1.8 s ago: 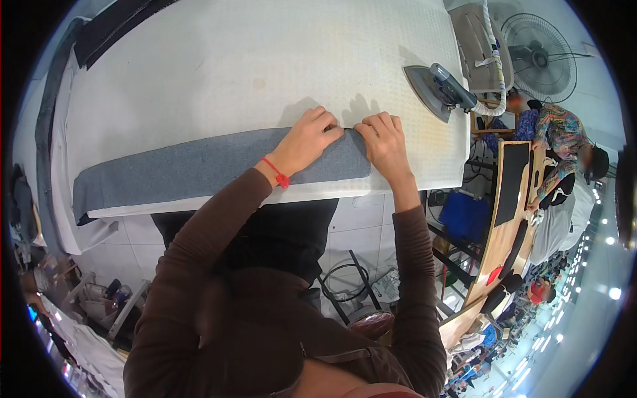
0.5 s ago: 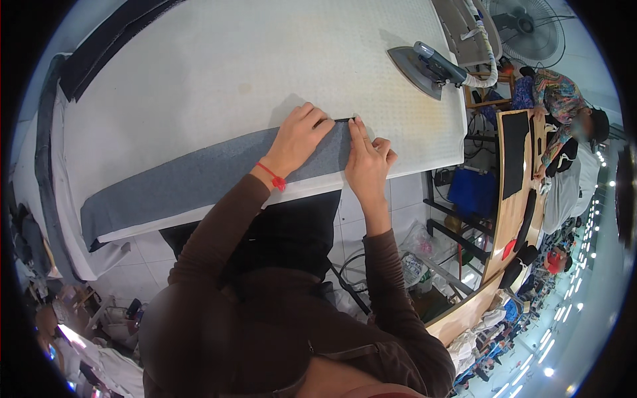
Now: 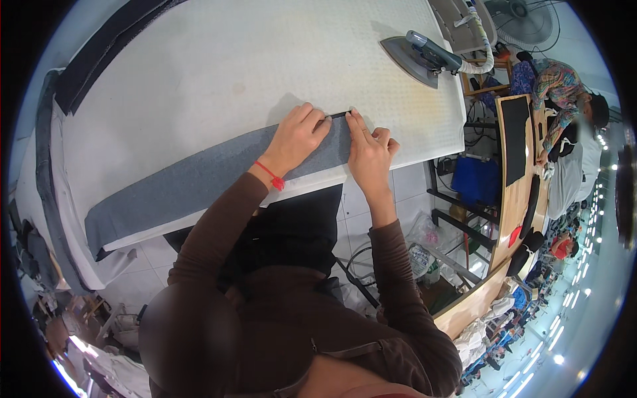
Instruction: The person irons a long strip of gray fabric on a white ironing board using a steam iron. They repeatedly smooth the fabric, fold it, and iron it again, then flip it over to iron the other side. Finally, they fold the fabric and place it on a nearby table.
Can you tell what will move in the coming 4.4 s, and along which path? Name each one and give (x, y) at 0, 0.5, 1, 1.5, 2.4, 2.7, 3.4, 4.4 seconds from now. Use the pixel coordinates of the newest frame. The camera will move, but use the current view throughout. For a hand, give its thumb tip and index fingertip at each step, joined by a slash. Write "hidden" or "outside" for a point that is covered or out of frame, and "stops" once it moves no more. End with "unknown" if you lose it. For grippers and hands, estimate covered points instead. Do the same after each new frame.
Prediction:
steam iron with hose: (420, 57) (420, 57) (420, 57) (417, 58) (382, 101) (374, 103) (369, 108) (365, 109)
left hand: (321, 129)/(330, 120) (324, 139)/(333, 118) (339, 147)/(343, 116) (341, 144)/(344, 115) (343, 144)/(342, 115) (342, 146)/(342, 116) (324, 142)/(325, 119) (292, 134)/(301, 126)
right hand: (355, 139)/(349, 116) (356, 138)/(349, 116) (354, 140)/(348, 118) (409, 39)/(418, 32) (378, 91)/(396, 92) (365, 98)/(386, 91) (357, 110)/(378, 98) (353, 111)/(374, 99)

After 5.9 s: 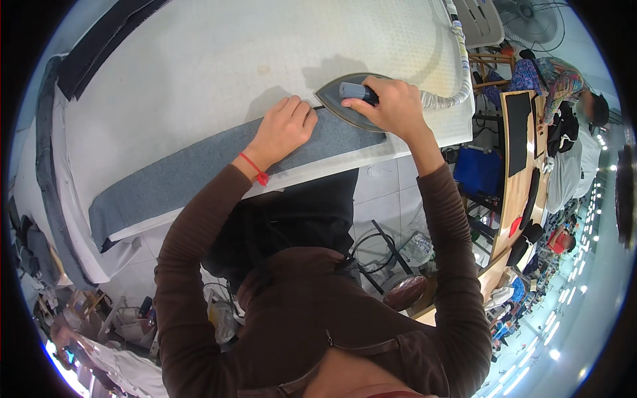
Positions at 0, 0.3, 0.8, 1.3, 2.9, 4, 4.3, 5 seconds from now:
long gray fabric strip: (235, 149) (232, 150) (228, 149) (226, 152) (207, 164) (209, 167) (206, 168) (234, 156)
steam iron with hose: (357, 99) (353, 99) (349, 101) (343, 104) (325, 105) (310, 111) (304, 110) (350, 18)
left hand: (303, 121)/(307, 115) (293, 116)/(294, 109) (287, 123)/(294, 114) (285, 126)/(289, 117) (260, 132)/(265, 122) (246, 130)/(245, 124) (244, 136)/(248, 124) (146, 181)/(138, 173)
right hand: (343, 104)/(367, 90) (337, 105)/(362, 91) (334, 109)/(359, 91) (327, 113)/(352, 95) (307, 117)/(335, 98) (288, 123)/(318, 104) (282, 122)/(311, 104) (409, 73)/(414, 80)

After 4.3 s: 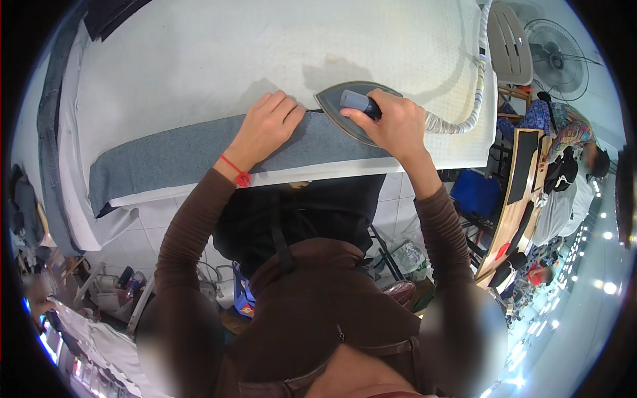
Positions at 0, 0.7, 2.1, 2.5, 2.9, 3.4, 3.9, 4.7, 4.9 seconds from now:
long gray fabric strip: (245, 144) (268, 137) (313, 124) (318, 124) (319, 126) (321, 127) (322, 125) (315, 127) (314, 126)
steam iron with hose: (358, 109) (418, 35) stops
left hand: (292, 120)/(300, 109) (166, 146)/(159, 136) (338, 98)/(337, 90) (342, 98)/(346, 95) (337, 107)/(348, 100) (346, 118)/(357, 98) (348, 119)/(357, 102) (365, 131)/(370, 102) (367, 131)/(370, 102)
right hand: (340, 116)/(370, 106) (451, 98)/(452, 104) (372, 97)/(372, 93) (368, 98)/(365, 97) (365, 107)/(364, 102) (358, 129)/(360, 107) (375, 123)/(374, 102) (371, 130)/(373, 105) (386, 114)/(388, 93)

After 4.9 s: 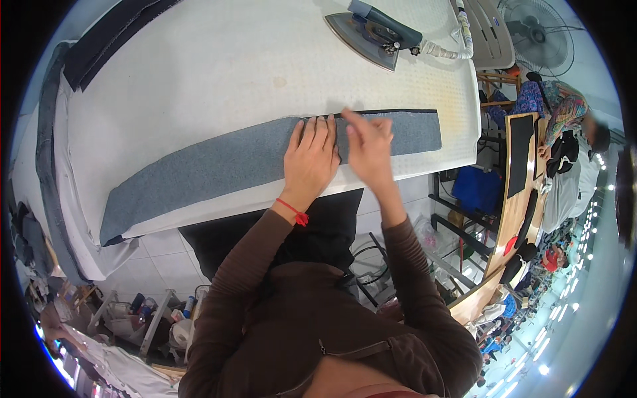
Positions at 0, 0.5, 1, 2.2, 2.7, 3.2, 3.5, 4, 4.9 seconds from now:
long gray fabric strip: (279, 150) (275, 150) (273, 152) (271, 157) (269, 160) (262, 158) (261, 160) (254, 159) (254, 159)
steam iron with hose: (371, 36) (368, 34) (372, 100) (350, 112) (328, 113) (321, 112) (311, 114) (298, 117) (279, 102)
left hand: (334, 147)/(332, 117) (335, 147)/(332, 116) (335, 147)/(331, 118) (272, 137)/(279, 128) (272, 136)/(278, 127) (251, 141)/(257, 133) (252, 144)/(257, 135) (235, 137)/(234, 132) (232, 153)/(236, 138)
right hand: (350, 126)/(348, 104) (352, 13)/(369, 13) (363, 93)/(381, 87) (334, 113)/(359, 102) (307, 113)/(336, 101) (298, 112)/(330, 102) (289, 116)/(320, 103) (274, 122)/(305, 107) (251, 95)/(284, 82)

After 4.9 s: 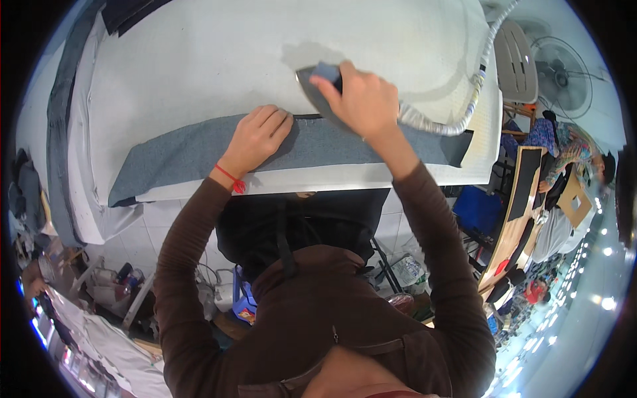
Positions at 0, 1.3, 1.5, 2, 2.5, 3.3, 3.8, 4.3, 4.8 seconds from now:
long gray fabric strip: (303, 141) (321, 133) (326, 135) (318, 136) stops
steam iron with hose: (333, 93) (386, 17) (386, 17) (386, 17) (386, 17) (386, 17) (386, 17) (386, 17) (378, 19)
left hand: (281, 131)/(289, 117) (294, 110)/(287, 105) (242, 107)/(235, 103) (313, 111)/(310, 103) (312, 112)/(315, 109) (322, 139)/(324, 116) (328, 140)/(330, 111) stops
right hand: (316, 79)/(348, 75) (479, 138)/(483, 141) (444, 125)/(447, 125) (333, 110)/(331, 104) (334, 110)/(332, 107) (323, 148)/(330, 123) (338, 143)/(343, 128) (396, 56)/(406, 44) (374, 1)/(392, 6)

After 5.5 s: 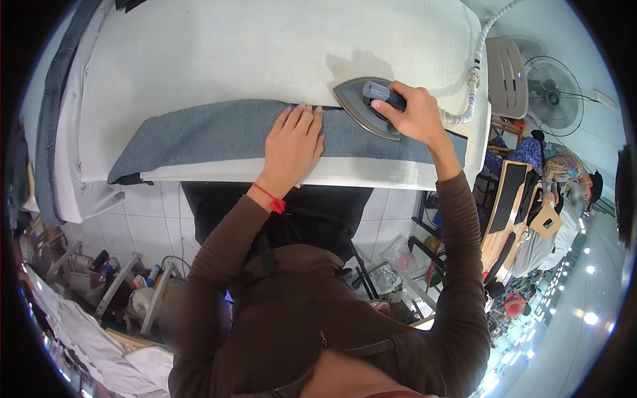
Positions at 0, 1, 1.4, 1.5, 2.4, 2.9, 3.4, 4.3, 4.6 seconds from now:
long gray fabric strip: (311, 132) (302, 131) (293, 132) (293, 132) (291, 131) (285, 133) (284, 133) (338, 134) (331, 130)
steam iron with hose: (373, 104) (346, 107) (346, 106) (345, 106) (339, 109) (331, 109) (317, 104) (318, 1) (318, 1)
left hand: (320, 135)/(321, 109) (268, 103)/(271, 98) (260, 114)/(269, 104) (259, 118)/(268, 109) (252, 115)/(261, 103) (242, 119)/(250, 109) (242, 122)/(249, 109) (133, 150)/(122, 142) (132, 162)/(127, 163)
right hand: (371, 105)/(387, 99) (339, 116)/(363, 105) (338, 117)/(362, 104) (338, 117)/(362, 104) (328, 119)/(353, 106) (320, 119)/(346, 107) (300, 104)/(327, 92) (460, 150)/(460, 155) (482, 144)/(485, 151)

